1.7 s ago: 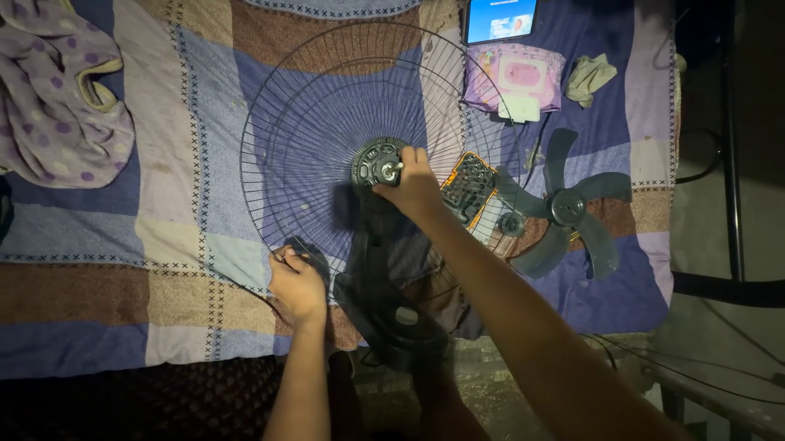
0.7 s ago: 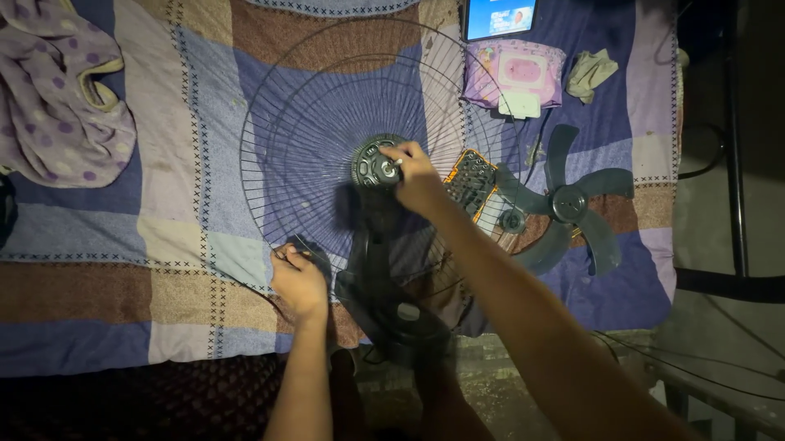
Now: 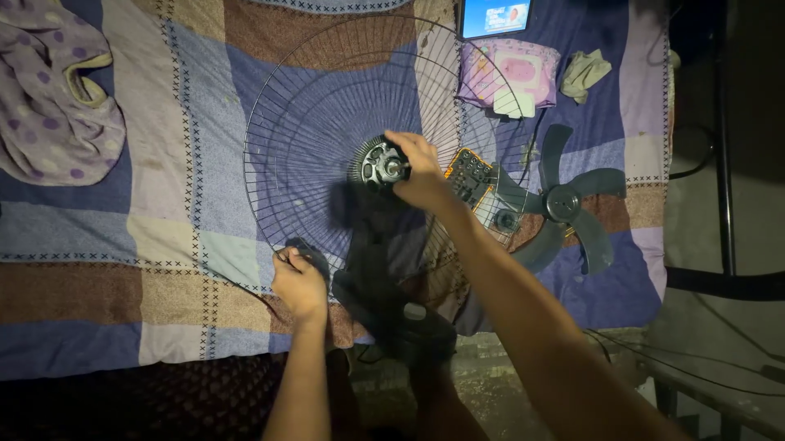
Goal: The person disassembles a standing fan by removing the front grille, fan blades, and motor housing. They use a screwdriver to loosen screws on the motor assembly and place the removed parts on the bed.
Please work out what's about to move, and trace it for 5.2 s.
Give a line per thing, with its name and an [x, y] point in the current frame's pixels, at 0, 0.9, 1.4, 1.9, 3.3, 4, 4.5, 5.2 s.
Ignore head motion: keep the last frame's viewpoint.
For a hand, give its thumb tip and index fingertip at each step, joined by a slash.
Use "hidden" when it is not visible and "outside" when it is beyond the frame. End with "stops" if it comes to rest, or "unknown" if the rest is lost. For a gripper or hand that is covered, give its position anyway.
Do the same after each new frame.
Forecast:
round wire fan grille: [385, 160] [399, 168] [389, 169] [395, 172] [612, 139] [597, 174] [611, 166] [590, 151]
black plastic grille lock nut: [392, 163] [440, 160] [534, 214] [527, 204] stops
left hand: [293, 252]/[293, 252] [292, 252]/[291, 250] [283, 255]/[285, 253] [325, 302]/[321, 257] [384, 271]/[352, 232] [377, 267]/[356, 234] [388, 263]/[371, 228] [379, 261]/[338, 221]
right hand: [401, 185]/[390, 134] [445, 171]/[474, 138] [539, 210]/[566, 200] [476, 236]/[470, 222] [607, 262]/[605, 241] [550, 257]/[540, 254] [584, 253]/[588, 244] [558, 248]/[567, 221]

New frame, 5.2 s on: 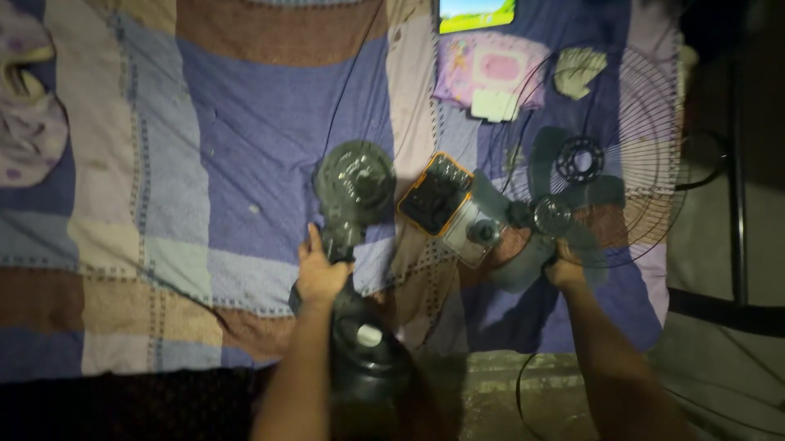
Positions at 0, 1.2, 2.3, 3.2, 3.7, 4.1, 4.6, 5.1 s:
black fan body with motor: [346, 263] [335, 258] [337, 262] [339, 268] [351, 263] [373, 260] [389, 338] outside
orange and black screwdriver: hidden [495, 283] [393, 189] [395, 188] [407, 176] [442, 189] [598, 223] hidden
left hand: [348, 268]/[305, 225] [349, 266]/[311, 220] [347, 265]/[312, 221] [349, 267]/[313, 222] [357, 267]/[321, 218] [374, 248]/[338, 224] [419, 315]/[372, 266] [500, 435]/[407, 368]
right hand: [543, 256]/[553, 228] [506, 279]/[511, 279] [394, 183]/[405, 174] [394, 184]/[409, 173] [400, 168]/[420, 160] [427, 185]/[446, 173] [533, 230]/[570, 185] unknown

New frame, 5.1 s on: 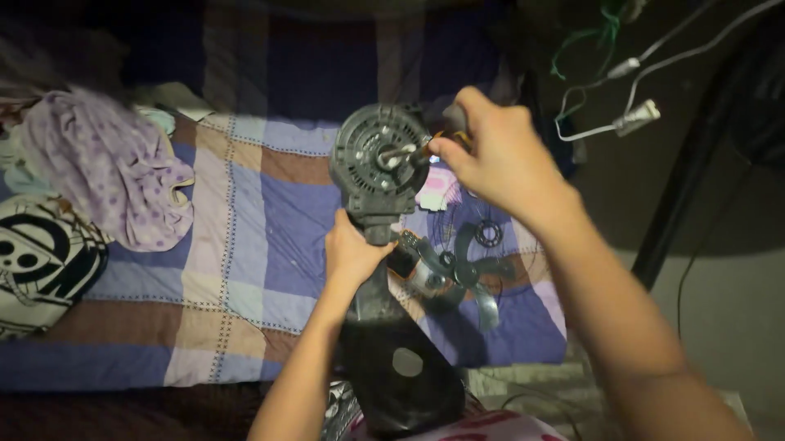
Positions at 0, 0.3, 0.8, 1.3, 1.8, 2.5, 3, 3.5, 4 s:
black fan body with motor: [378, 263] [376, 246] [377, 252] [377, 258] stops
orange and black screwdriver: [454, 135] [483, 150] [472, 167] [482, 155] [506, 162] [510, 152] [490, 160] [499, 159] [511, 182]
left hand: [394, 241]/[356, 216] [395, 210]/[359, 182] [391, 223]/[350, 193] [396, 226]/[356, 194] [396, 223]/[357, 190] [394, 221]/[356, 187] [396, 223]/[358, 190] [397, 223]/[360, 186] [400, 227]/[361, 193]
right hand: [436, 142]/[458, 118] [465, 153]/[498, 140] [468, 192]/[483, 172] [507, 175]/[504, 173] [511, 153]/[652, 76] [521, 152]/[557, 79] [496, 182]/[477, 180] [522, 193]/[510, 172] [548, 194]/[519, 182]

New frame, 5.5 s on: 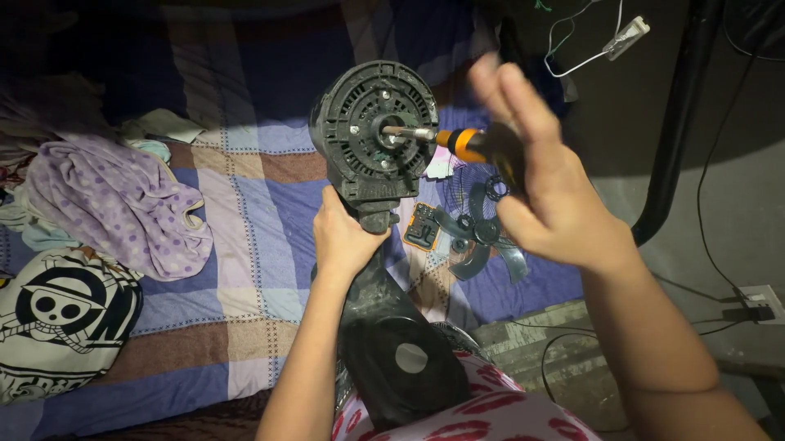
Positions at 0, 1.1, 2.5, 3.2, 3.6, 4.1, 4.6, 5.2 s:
orange and black screwdriver: [476, 145] [481, 116] [462, 127] [535, 125] [516, 154] [448, 175] [481, 138] [473, 134]
right hand: [506, 190]/[494, 84] [494, 149]/[474, 63] [496, 145]/[466, 121] [540, 121]/[552, 115] [526, 168]/[545, 166] [449, 188]/[453, 193] [482, 146]/[487, 151] [506, 168]/[486, 73]

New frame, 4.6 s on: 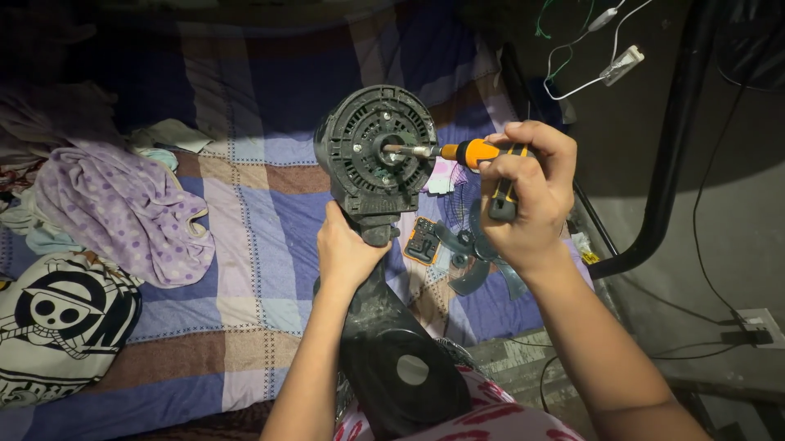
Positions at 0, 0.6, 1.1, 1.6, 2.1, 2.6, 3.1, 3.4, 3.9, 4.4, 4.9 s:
orange and black screwdriver: [485, 154] [478, 151] [466, 156] [469, 144] [465, 139] [466, 145] [463, 131] [446, 151] [456, 127] [452, 134] [480, 157]
left hand: [390, 235]/[348, 210] [390, 234]/[347, 212] [390, 234]/[348, 211] [391, 235]/[349, 214] [385, 235]/[343, 212] [385, 234]/[343, 214] [385, 236]/[342, 214] [383, 235]/[341, 215] [383, 234]/[340, 213] [387, 229]/[346, 200] [410, 229]/[374, 194]
right hand: [486, 162]/[490, 167] [509, 184]/[491, 95] [472, 200]/[450, 136] [487, 162]/[463, 139] [453, 178]/[447, 122] [502, 165]/[460, 88] [473, 159]/[439, 96] [480, 168]/[439, 128] [467, 197]/[436, 97] [505, 145]/[441, 126] [499, 131]/[473, 124]

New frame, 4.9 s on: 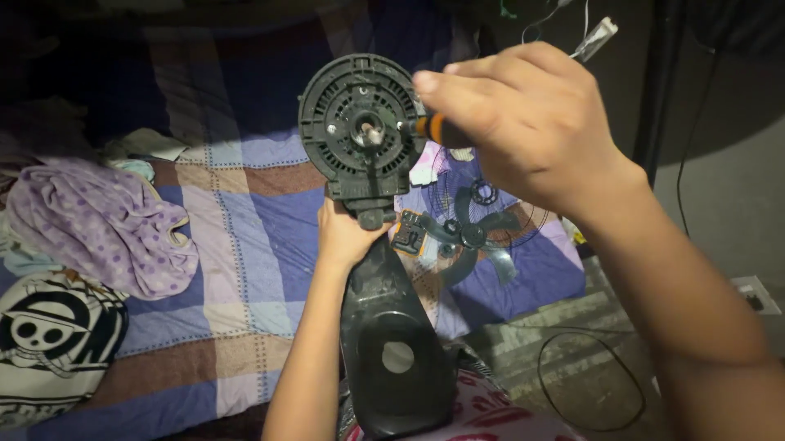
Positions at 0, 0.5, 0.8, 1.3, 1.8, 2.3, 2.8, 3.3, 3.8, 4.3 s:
black fan body with motor: [374, 247] [415, 256] stops
orange and black screwdriver: [444, 129] [538, 149] [542, 148] [537, 146] [556, 129] [523, 184] [513, 186] [514, 180] [506, 176] [501, 171]
left hand: [395, 217]/[357, 184] [437, 223]/[380, 192] [431, 220]/[378, 198] [432, 220]/[381, 201] [433, 219]/[381, 198] [438, 217]/[384, 197] stops
right hand: [464, 100]/[431, 91] [572, 171]/[569, 174] [567, 167]/[574, 178] [547, 163]/[555, 141] [572, 138]/[576, 138] [530, 199]/[543, 179] [521, 206]/[527, 181] [517, 190]/[531, 168] [509, 189]/[520, 168] [526, 186]/[517, 187]

